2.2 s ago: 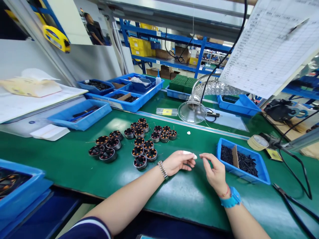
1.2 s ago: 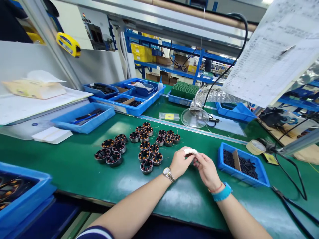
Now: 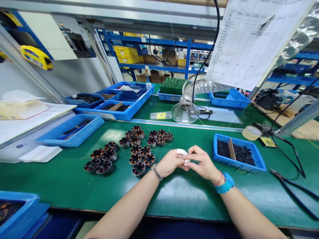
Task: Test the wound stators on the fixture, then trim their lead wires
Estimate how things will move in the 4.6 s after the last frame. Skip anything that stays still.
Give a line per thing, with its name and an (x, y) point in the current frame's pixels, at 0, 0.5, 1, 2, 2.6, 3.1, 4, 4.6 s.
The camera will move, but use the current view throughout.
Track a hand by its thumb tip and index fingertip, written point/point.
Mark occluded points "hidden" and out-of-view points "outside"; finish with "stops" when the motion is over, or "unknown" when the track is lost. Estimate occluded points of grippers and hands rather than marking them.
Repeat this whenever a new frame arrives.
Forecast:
left hand: (190, 163)/(189, 159) (190, 161)/(188, 158) (190, 161)/(188, 159) (196, 164)/(194, 162) (190, 157)/(186, 149) (190, 155)/(187, 148) (188, 150)/(188, 148) (185, 149)/(185, 145)
right hand: (186, 163)/(181, 159) (187, 164)/(183, 157) (186, 164)/(183, 159) (177, 172)/(175, 169) (191, 158)/(188, 159) (190, 157)/(187, 159) (185, 157)/(184, 161) (182, 159)/(179, 160)

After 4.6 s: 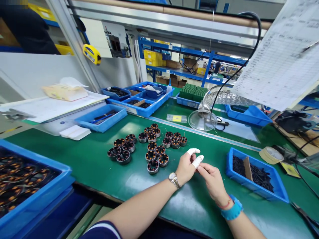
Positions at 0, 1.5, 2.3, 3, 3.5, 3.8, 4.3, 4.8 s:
copper-wound stator: (183, 141) (186, 141) (206, 183) (204, 187) (203, 189) (204, 192) stops
left hand: (202, 157)/(200, 153) (213, 178)/(212, 177) (197, 211)/(200, 201) (206, 199)/(205, 179) (206, 202)/(205, 180) (208, 207)/(211, 186) stops
right hand: (197, 167)/(193, 167) (183, 145)/(187, 134) (217, 185)/(212, 180) (236, 167)/(232, 168) (236, 164)/(233, 166) (225, 181)/(221, 182) (218, 184)/(215, 185) (219, 184)/(216, 185)

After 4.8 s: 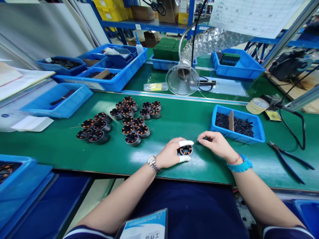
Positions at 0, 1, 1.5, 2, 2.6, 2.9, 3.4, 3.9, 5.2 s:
copper-wound stator: (186, 150) (186, 150) (186, 150) (186, 149) (182, 158) (184, 160) (183, 152) (184, 153) (188, 155)
left hand: (191, 159)/(194, 144) (191, 159)/(194, 144) (191, 160)/(194, 145) (191, 159)/(190, 141) (186, 159)/(189, 152) (187, 166)/(190, 153) (188, 163)/(189, 146) (189, 163)/(190, 146) (179, 149)/(178, 150)
right hand: (200, 140)/(198, 142) (197, 144)/(195, 145) (195, 144)/(194, 148) (192, 146)/(191, 147) (199, 155)/(193, 151) (194, 154)/(192, 157) (193, 154)/(188, 155) (188, 168)/(185, 152) (183, 158)/(190, 155)

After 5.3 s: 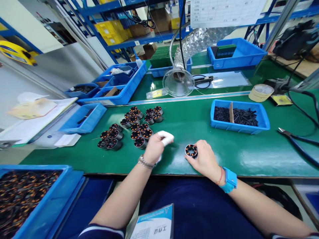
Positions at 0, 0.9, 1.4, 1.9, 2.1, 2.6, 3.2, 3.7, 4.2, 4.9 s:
left hand: (173, 138)/(172, 139) (174, 141)/(173, 142) (171, 138)/(170, 139) (182, 148)/(180, 148) (173, 141)/(171, 140) (191, 153)/(192, 142) (194, 154)/(193, 141) (194, 155)/(193, 143) stops
right hand: (187, 154)/(194, 151) (187, 154)/(193, 151) (188, 153)/(194, 151) (188, 155)/(192, 149) (188, 155)/(195, 149) (201, 148)/(199, 143) (191, 132)/(193, 135) (199, 137)/(201, 140) (184, 133)/(186, 135) (234, 120)/(232, 118)

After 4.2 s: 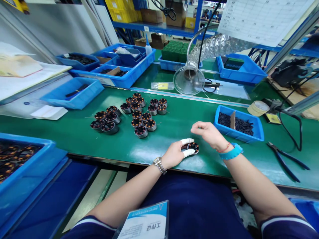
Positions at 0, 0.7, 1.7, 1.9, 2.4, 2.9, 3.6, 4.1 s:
blue-handled cutting pliers: (281, 154) (281, 154) (224, 151) (218, 148) (218, 148) (220, 145) (211, 143) (217, 140)
left hand: (196, 152)/(196, 141) (196, 152)/(193, 142) (207, 144)/(205, 144) (207, 143)/(205, 143) (206, 143)/(205, 144) (200, 141)/(198, 138) (200, 140)/(198, 140) (193, 141)/(192, 136)
right hand: (191, 130)/(192, 133) (234, 128)/(233, 126) (222, 158)/(225, 147) (216, 155)/(218, 144) (217, 155)/(218, 146) (219, 152)/(220, 141) (211, 149)/(213, 140) (216, 147)/(219, 136)

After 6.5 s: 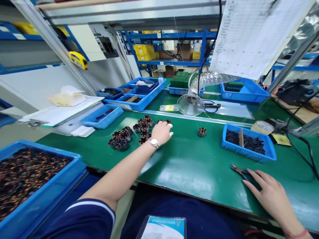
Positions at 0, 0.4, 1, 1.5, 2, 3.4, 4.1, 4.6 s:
copper-wound stator: (170, 131) (176, 134) (192, 165) (192, 167) stops
blue-handled cutting pliers: (244, 175) (249, 179) stops
left hand: (175, 135)/(174, 129) (180, 137)/(177, 137) (196, 169)/(197, 160) (198, 175)/(198, 162) (198, 175)/(199, 162) stops
right hand: (247, 182)/(249, 171) (254, 168)/(251, 162) (233, 136)/(232, 137) (234, 136)/(233, 137) (235, 135)/(234, 136) (200, 157)/(200, 159) (200, 159)/(198, 162) (200, 160)/(198, 161)

